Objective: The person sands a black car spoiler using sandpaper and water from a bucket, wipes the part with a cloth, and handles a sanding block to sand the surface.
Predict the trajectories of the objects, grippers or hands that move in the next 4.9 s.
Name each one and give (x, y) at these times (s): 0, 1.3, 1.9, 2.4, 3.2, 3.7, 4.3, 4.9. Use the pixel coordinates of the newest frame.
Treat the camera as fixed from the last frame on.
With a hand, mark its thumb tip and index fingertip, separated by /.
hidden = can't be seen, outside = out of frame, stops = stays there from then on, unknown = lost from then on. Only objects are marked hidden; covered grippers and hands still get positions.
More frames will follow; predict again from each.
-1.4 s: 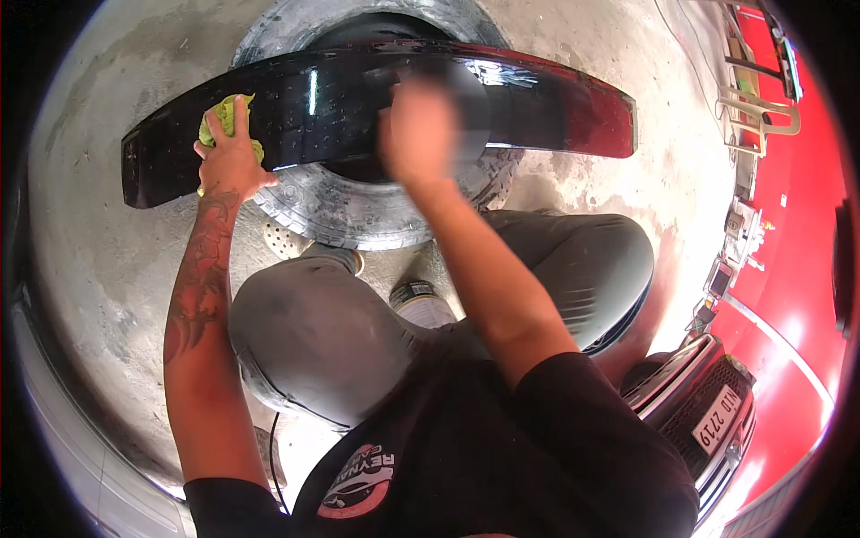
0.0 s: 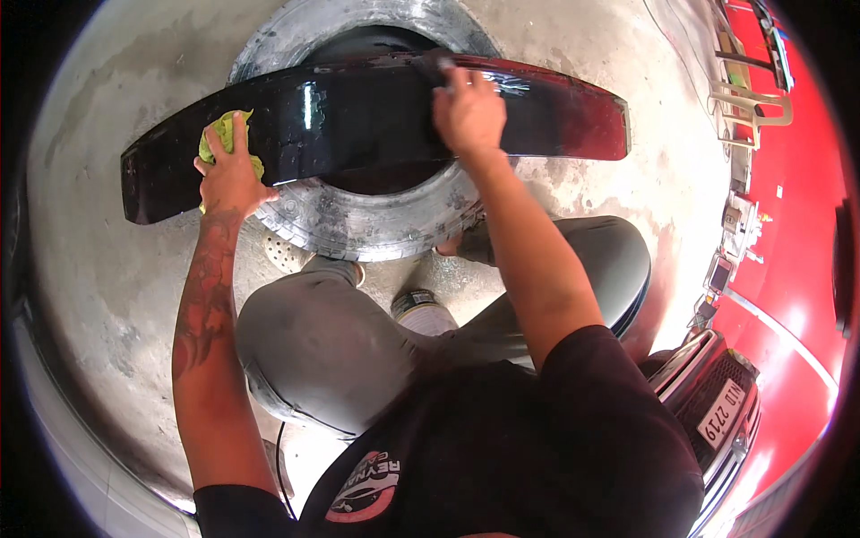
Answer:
black sanding block with sandpaper: (445, 73) (472, 64) (450, 80) (470, 90) (502, 92) (466, 69) (383, 96) (372, 155)
right hand: (433, 90)/(444, 70) (465, 79)/(481, 67) (439, 101)/(453, 83) (455, 111)/(472, 94) (499, 107)/(513, 93) (471, 87)/(478, 68) (414, 121)/(401, 100) (395, 159)/(377, 141)

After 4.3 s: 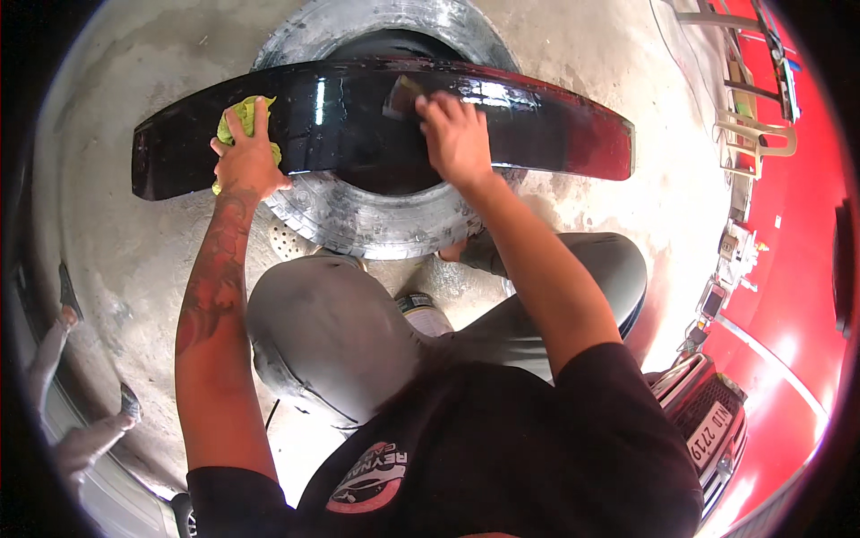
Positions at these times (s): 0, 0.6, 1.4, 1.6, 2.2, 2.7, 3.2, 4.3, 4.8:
black sanding block with sandpaper: (404, 98) (388, 154) (382, 88) (403, 135) (393, 146) (368, 129) (403, 148) (345, 96) (349, 83)
right hand: (431, 125)/(421, 105) (410, 160)/(395, 141) (396, 105)/(388, 81) (422, 155)/(407, 130) (405, 162)/(393, 140) (388, 150)/(367, 130) (427, 161)/(395, 146) (366, 120)/(358, 99) (355, 99)/(352, 75)

